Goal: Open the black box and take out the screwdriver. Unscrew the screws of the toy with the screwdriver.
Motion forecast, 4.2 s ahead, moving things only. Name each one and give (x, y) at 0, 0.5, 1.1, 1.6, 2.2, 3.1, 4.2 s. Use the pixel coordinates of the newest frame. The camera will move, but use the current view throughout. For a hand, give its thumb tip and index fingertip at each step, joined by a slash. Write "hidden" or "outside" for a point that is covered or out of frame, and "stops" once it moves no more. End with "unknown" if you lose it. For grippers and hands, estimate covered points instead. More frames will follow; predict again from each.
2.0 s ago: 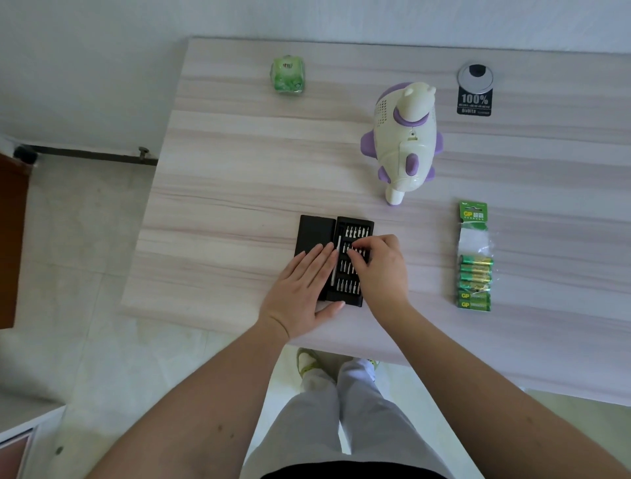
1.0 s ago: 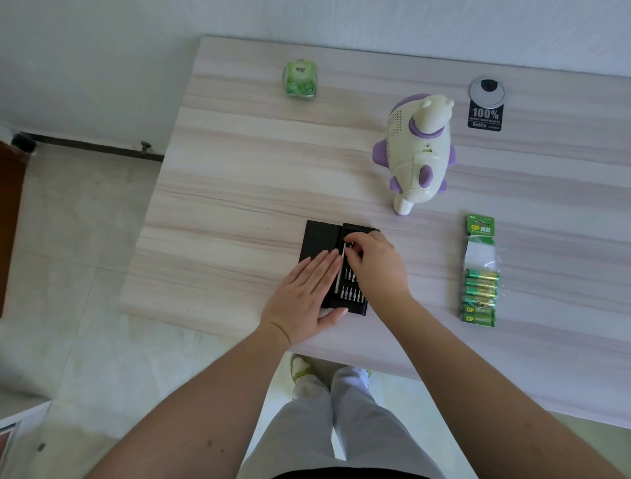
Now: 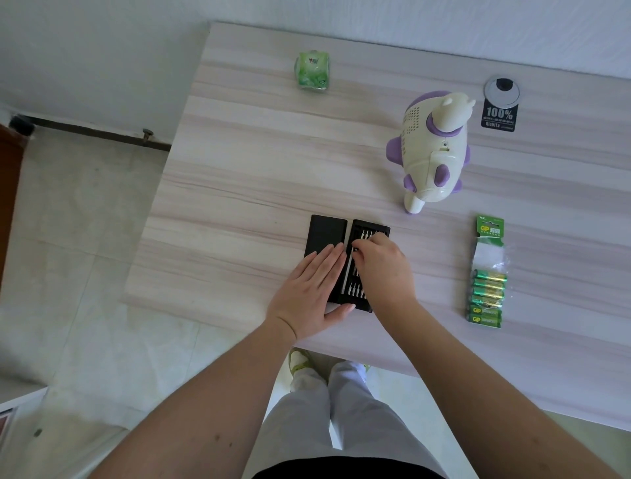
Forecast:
silver screwdriver: (350, 267) (348, 270) (349, 270) (348, 272) (351, 270) (383, 189) hidden
left hand: (349, 298)/(338, 250) (349, 298)/(338, 250) (350, 299)/(339, 250) (350, 299)/(341, 251) (351, 301)/(345, 253) (383, 202)/(391, 193) unknown
right hand: (363, 255)/(359, 257) (360, 244)/(358, 239) (358, 243)/(357, 241) (357, 245)/(356, 244) (358, 247)/(360, 246) (414, 173)/(416, 173) unknown

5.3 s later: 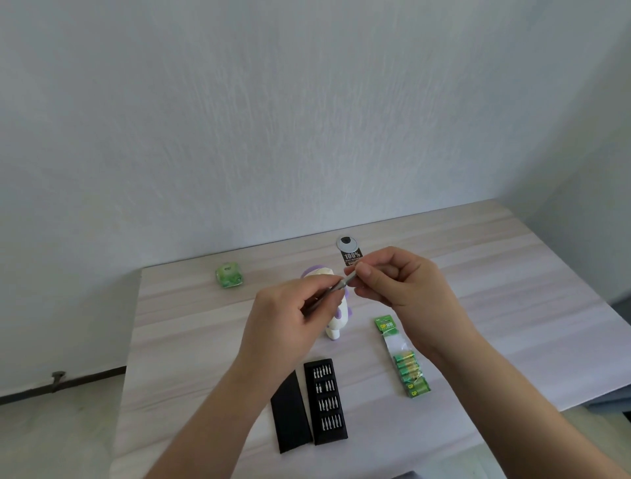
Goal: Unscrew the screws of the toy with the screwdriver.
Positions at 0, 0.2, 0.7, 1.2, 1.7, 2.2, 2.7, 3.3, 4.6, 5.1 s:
silver screwdriver: (340, 284) (355, 266) (370, 252) (356, 264) (357, 271) (363, 283) (369, 290) (364, 284) (344, 284) hidden
white and purple battery cover: (336, 310) (336, 310) (336, 310) (336, 310) (336, 310) (336, 309) (339, 313) (354, 299) stops
left hand: (338, 288)/(345, 281) (350, 272)/(356, 266) (369, 260)/(371, 262) (360, 261)/(358, 257) (363, 267)/(359, 269) (337, 276)/(326, 260) (332, 318)/(334, 270) (353, 299)/(331, 266) stops
right hand: (359, 267)/(355, 269) (372, 250)/(360, 245) (374, 243)/(370, 242) (365, 268)/(351, 281) (365, 278)/(357, 279) (372, 285)/(368, 280) (366, 291)/(365, 289) (360, 285)/(362, 287) (352, 280)/(343, 267) (344, 278)/(342, 267)

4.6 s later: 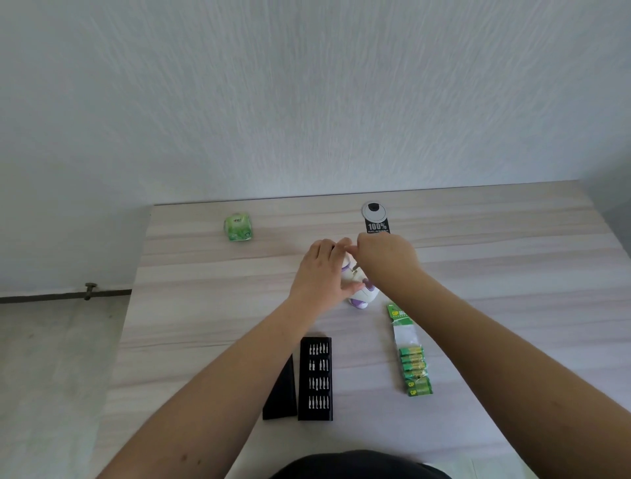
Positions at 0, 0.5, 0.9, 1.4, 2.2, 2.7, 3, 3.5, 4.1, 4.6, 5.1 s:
silver screwdriver: (357, 267) hidden hidden hidden (359, 266) (359, 266) (358, 266) (359, 266) (366, 261) (389, 259) (394, 274)
left hand: (361, 282)/(345, 248) (362, 284)/(345, 243) (361, 284)/(348, 242) (361, 285)/(346, 242) (357, 286)/(346, 246) (360, 284)/(347, 244) (361, 284)/(347, 243) (359, 285)/(346, 244) (360, 286)/(347, 243) (361, 287)/(348, 244) (349, 273)/(346, 253)
right hand: (367, 264)/(360, 247) (358, 261)/(358, 247) (369, 263)/(364, 257) (371, 268)/(362, 256) (371, 264)/(374, 264) (372, 272)/(373, 264) (365, 262)/(376, 265) (375, 263)/(366, 262) (372, 258)/(366, 255) (384, 258)/(382, 256) (400, 276)/(396, 272)

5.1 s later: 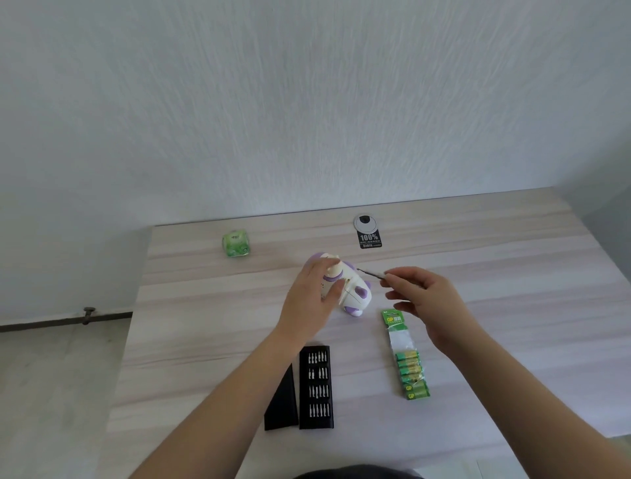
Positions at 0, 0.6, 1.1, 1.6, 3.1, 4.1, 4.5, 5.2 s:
white and purple toy bubble gun: (346, 283) (371, 259) stops
silver screwdriver: (383, 278) (358, 299) (362, 315) (379, 348) (341, 374) (330, 381) stops
black screwdriver bit tray: (317, 386) (317, 386) (317, 386) (317, 386) (311, 395) (297, 384) stops
black box lid: (283, 399) (283, 399) (283, 399) (283, 399) (271, 386) (265, 382) stops
left hand: (341, 280)/(338, 262) (317, 284)/(335, 282) (324, 302)/(331, 308) (338, 338)/(331, 358) (323, 376)/(321, 370) (296, 412)/(279, 365) (301, 414)/(280, 374) (327, 316)/(331, 292)
right hand: (388, 279)/(384, 275) (365, 301)/(359, 296) (365, 316)/(361, 311) (384, 348)/(372, 348) (344, 383)/(346, 378) (329, 390)/(334, 388) (329, 388)/(334, 389) (401, 288)/(398, 291)

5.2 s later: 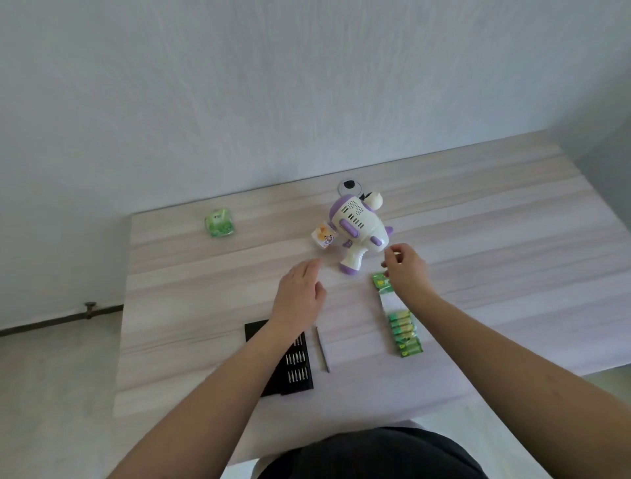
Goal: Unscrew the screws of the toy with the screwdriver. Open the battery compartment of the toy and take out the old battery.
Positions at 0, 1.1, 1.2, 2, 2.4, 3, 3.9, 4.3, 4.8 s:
white and purple toy bubble gun: (358, 224) (330, 234) (321, 239) (308, 254) (307, 255) (306, 260) (298, 259) (306, 257) (312, 257)
white and purple battery cover: hidden (359, 227) (348, 230) (325, 250) (320, 250) (315, 250) (313, 244) (312, 242) (342, 255)
left hand: (316, 284)/(318, 260) (322, 239)/(303, 214) (322, 244)/(295, 212) (311, 271)/(308, 230) (310, 270)/(306, 230) (309, 276)/(304, 235) stops
right hand: (388, 249)/(385, 252) (340, 245)/(352, 221) (332, 251)/(341, 224) (321, 251)/(323, 238) (315, 243)/(319, 238) (312, 249)/(313, 238) (319, 270)/(316, 250) (319, 246)/(320, 229) (355, 240)/(352, 231)

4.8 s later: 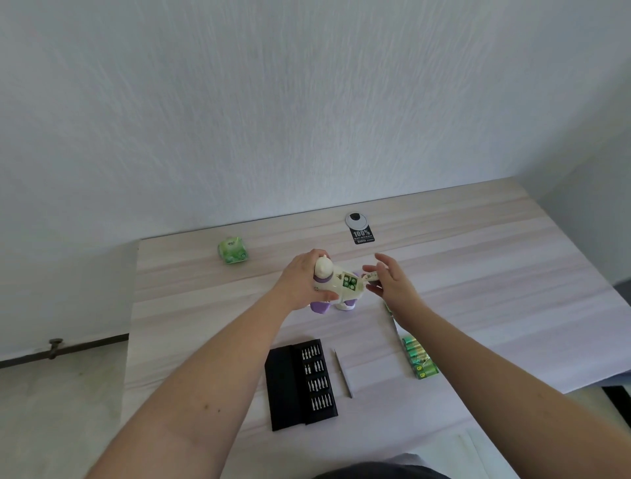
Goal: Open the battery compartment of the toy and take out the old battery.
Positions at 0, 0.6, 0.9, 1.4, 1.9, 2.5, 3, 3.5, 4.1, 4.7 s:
white and purple toy bubble gun: (336, 282) (339, 276) (340, 274) (343, 272) (344, 270) (342, 270) (338, 278) (339, 276) (366, 264) (388, 250)
white and purple battery cover: (371, 278) (400, 283) (424, 283) (425, 297) stops
bunch of green batteries: (349, 282) (352, 272) (351, 269) (355, 265) (354, 264) (353, 264) (354, 273) (364, 271) (369, 275) (372, 278)
left hand: (337, 299)/(328, 261) (341, 291)/(328, 257) (342, 290)/(325, 258) (349, 285)/(331, 255) (347, 284)/(330, 255) (344, 284)/(329, 253) (333, 305)/(335, 263) (354, 300)/(314, 246) (383, 277)/(379, 226) (392, 263)/(392, 218)
right hand: (379, 266)/(373, 258) (406, 271)/(395, 275) (413, 288)/(420, 278) (427, 300)/(429, 295) (424, 297)/(427, 288) (428, 292)/(430, 283) (379, 280)/(374, 269) (372, 265)/(357, 266) (366, 267)/(351, 268) (372, 260)/(361, 256)

